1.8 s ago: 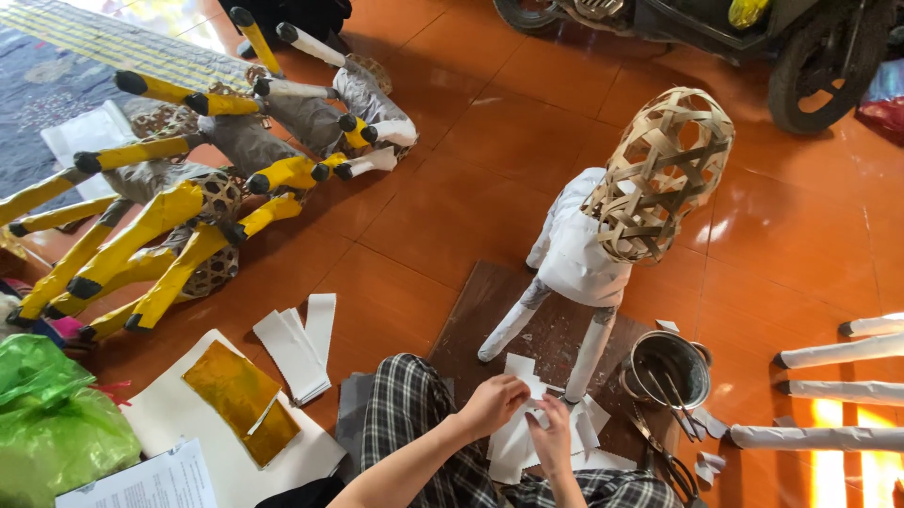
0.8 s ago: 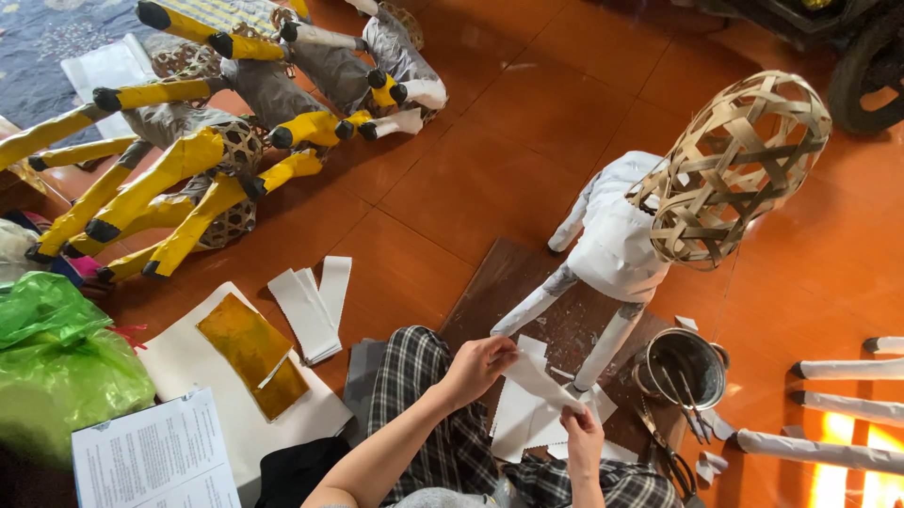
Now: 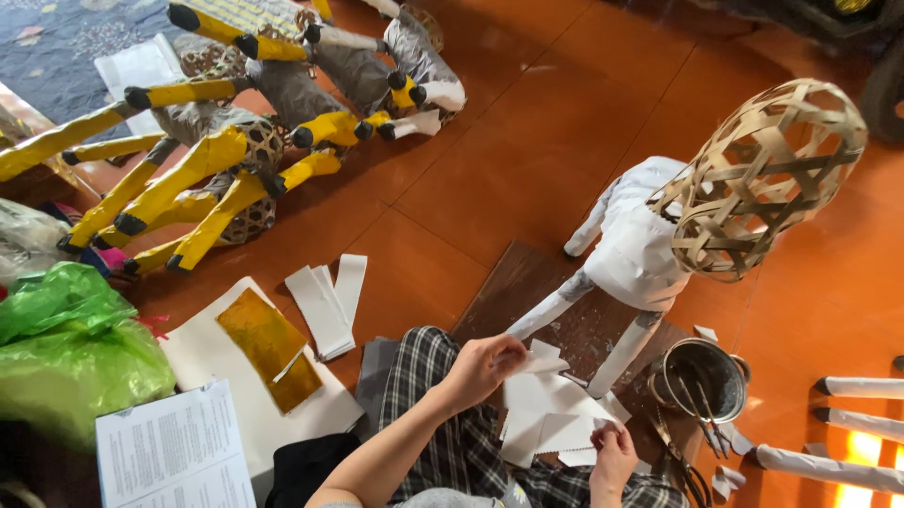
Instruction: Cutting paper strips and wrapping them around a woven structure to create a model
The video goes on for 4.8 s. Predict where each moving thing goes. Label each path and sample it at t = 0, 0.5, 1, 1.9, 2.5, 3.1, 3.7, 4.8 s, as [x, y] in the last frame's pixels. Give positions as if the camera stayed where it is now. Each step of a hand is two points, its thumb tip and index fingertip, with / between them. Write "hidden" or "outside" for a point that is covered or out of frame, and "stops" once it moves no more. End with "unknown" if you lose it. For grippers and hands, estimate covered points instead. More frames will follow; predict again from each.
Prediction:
white paper strip: [559, 387] [522, 358] [560, 410] [620, 223] [636, 204] [644, 204] [650, 203] hidden
left hand: [524, 358]/[526, 358] [516, 352]/[520, 350] [553, 408]/[553, 402] [592, 198]/[596, 196] [639, 180]/[641, 180] [628, 182]/[627, 155] [652, 173]/[656, 178] [494, 280]/[488, 268]
right hand: [609, 425]/[608, 418] [600, 420]/[589, 419] [551, 421]/[549, 394] [752, 257]/[757, 254] [668, 239]/[679, 241] [716, 305]/[729, 303] [764, 353]/[781, 346] [592, 397]/[596, 399]

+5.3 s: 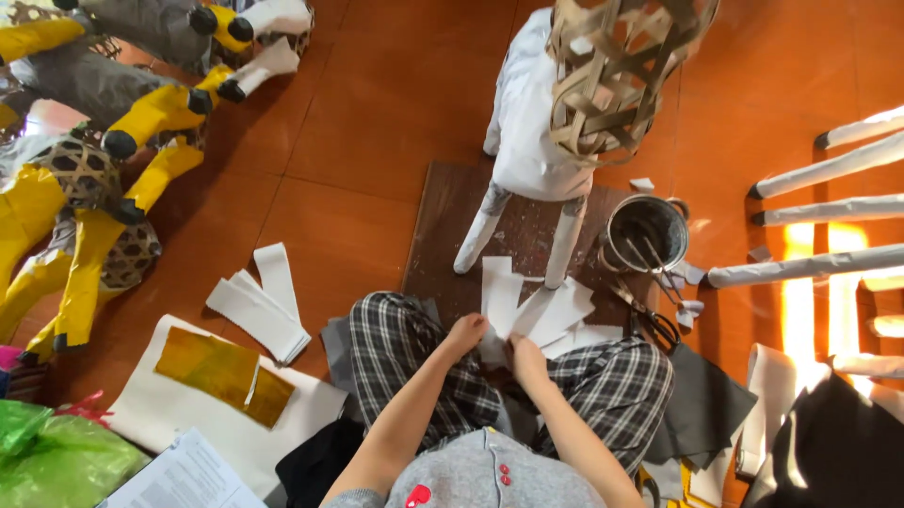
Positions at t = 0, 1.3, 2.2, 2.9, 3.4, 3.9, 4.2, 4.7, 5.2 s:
white paper strip: [497, 299] [498, 300] [499, 300] [512, 293] [509, 293] [510, 296] [511, 295] [510, 298] [510, 314]
thin glue brush: [644, 262] [612, 282] [660, 308] [541, 304] [519, 323] [549, 370] [527, 276] [556, 325] [646, 275]
left hand: [492, 329]/[489, 327] [483, 324]/[482, 296] [490, 310]/[484, 287] [500, 319]/[491, 297] [495, 324]/[492, 326] [499, 321]/[492, 326] [502, 321]/[492, 324] [500, 318]/[497, 324] [508, 304]/[518, 306]
right hand: [504, 348]/[508, 349] [613, 304]/[617, 300] [657, 358]/[642, 339] [562, 338]/[554, 320] [538, 359]/[531, 346] [564, 412]/[556, 391] [539, 319]/[533, 299] [558, 348]/[552, 325] [651, 293]/[659, 272]

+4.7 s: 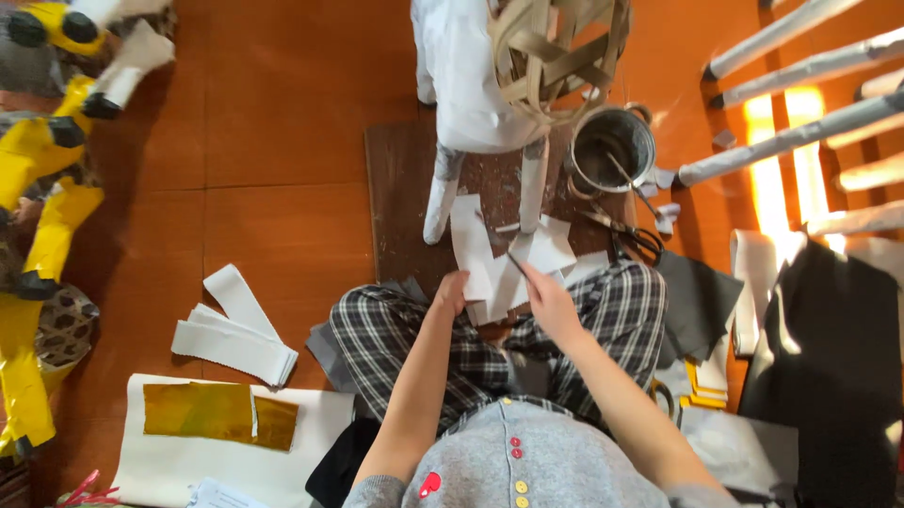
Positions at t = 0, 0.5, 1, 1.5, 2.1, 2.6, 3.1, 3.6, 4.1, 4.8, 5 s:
white paper strip: [472, 247] [474, 263] [481, 252] [509, 209] outside hidden hidden hidden hidden hidden hidden
thin glue brush: [518, 267] [598, 184] [613, 182] stops
left hand: [467, 269]/[467, 274] [468, 257]/[478, 256] [467, 251]/[483, 267] [456, 251]/[452, 239] outside outside outside outside outside outside outside
right hand: [527, 286]/[517, 266] [605, 208]/[609, 183] [490, 266]/[491, 262] [568, 185]/[571, 178] outside outside outside outside outside outside outside

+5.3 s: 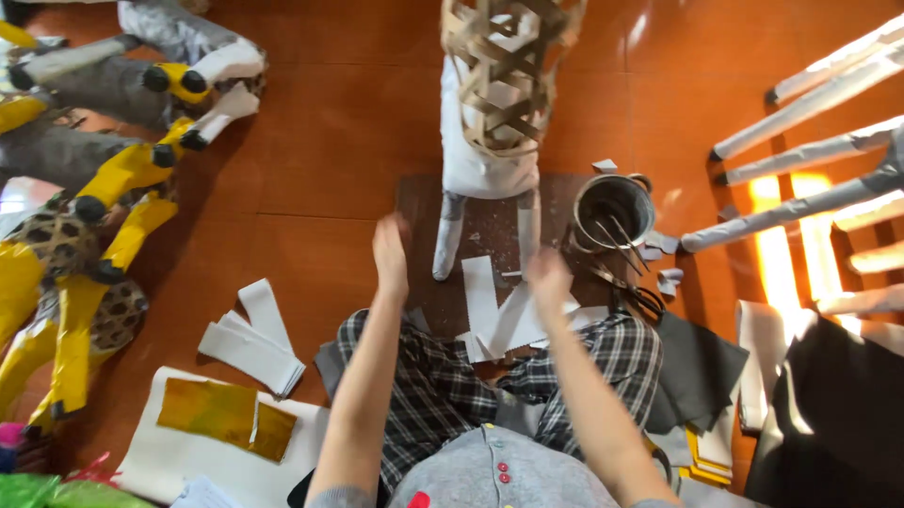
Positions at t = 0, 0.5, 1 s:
white paper strip: [507, 320] [519, 316] [518, 338]
left hand: [393, 227]/[407, 229] [474, 318]/[466, 317] [485, 341]/[493, 340]
right hand: [527, 255]/[534, 255] [488, 341]/[494, 344] [591, 271]/[587, 274]

